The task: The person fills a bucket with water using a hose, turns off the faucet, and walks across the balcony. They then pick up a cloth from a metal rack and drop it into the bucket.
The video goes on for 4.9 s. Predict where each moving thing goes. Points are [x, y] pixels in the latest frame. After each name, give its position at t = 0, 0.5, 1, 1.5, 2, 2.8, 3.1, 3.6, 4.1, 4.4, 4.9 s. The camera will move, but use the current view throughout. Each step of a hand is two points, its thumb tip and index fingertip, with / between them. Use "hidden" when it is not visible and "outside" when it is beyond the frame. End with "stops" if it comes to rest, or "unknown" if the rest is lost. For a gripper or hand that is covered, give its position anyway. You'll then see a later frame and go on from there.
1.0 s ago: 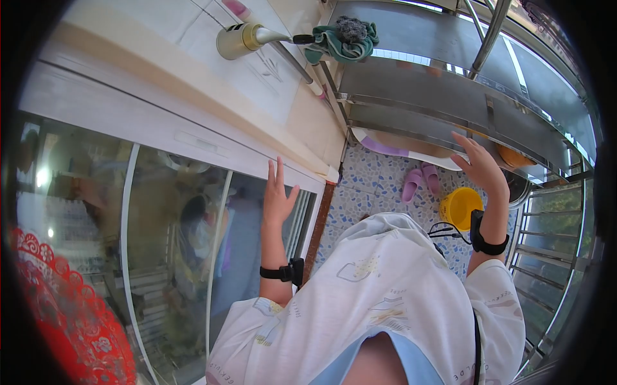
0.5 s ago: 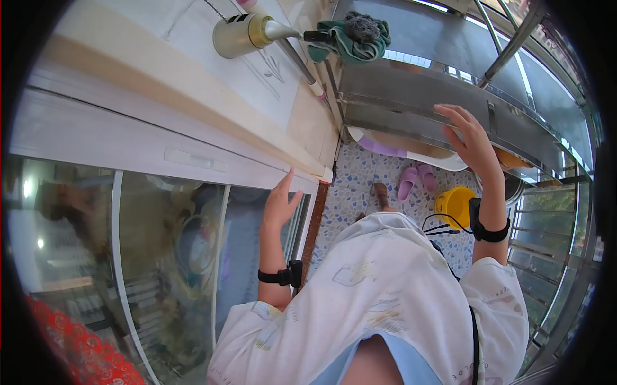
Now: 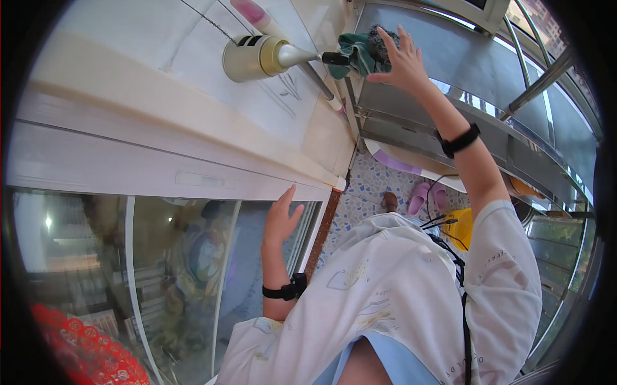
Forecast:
green cloth with gray scouring ball: [366, 53] [373, 55] [379, 60] [419, 80] [468, 176] [463, 248] [460, 236] [461, 230] stops
left hand: [301, 204]/[293, 183] [289, 220]/[278, 202] [292, 225]/[281, 206] [292, 240]/[284, 221] [308, 214]/[304, 194] [458, 244]/[467, 221] [440, 267]/[446, 246] [442, 276]/[448, 255] [408, 289]/[420, 271] [379, 285]/[390, 268] [410, 295]/[428, 278]
right hand: [369, 74]/[378, 26] [366, 70]/[362, 38] [382, 79]/[370, 55] [434, 92]/[421, 76] [482, 193]/[483, 175] [483, 273]/[490, 260] [486, 260]/[489, 249] [475, 272]/[474, 269] [473, 302]/[474, 297] [464, 315]/[465, 309] [459, 318]/[459, 313]

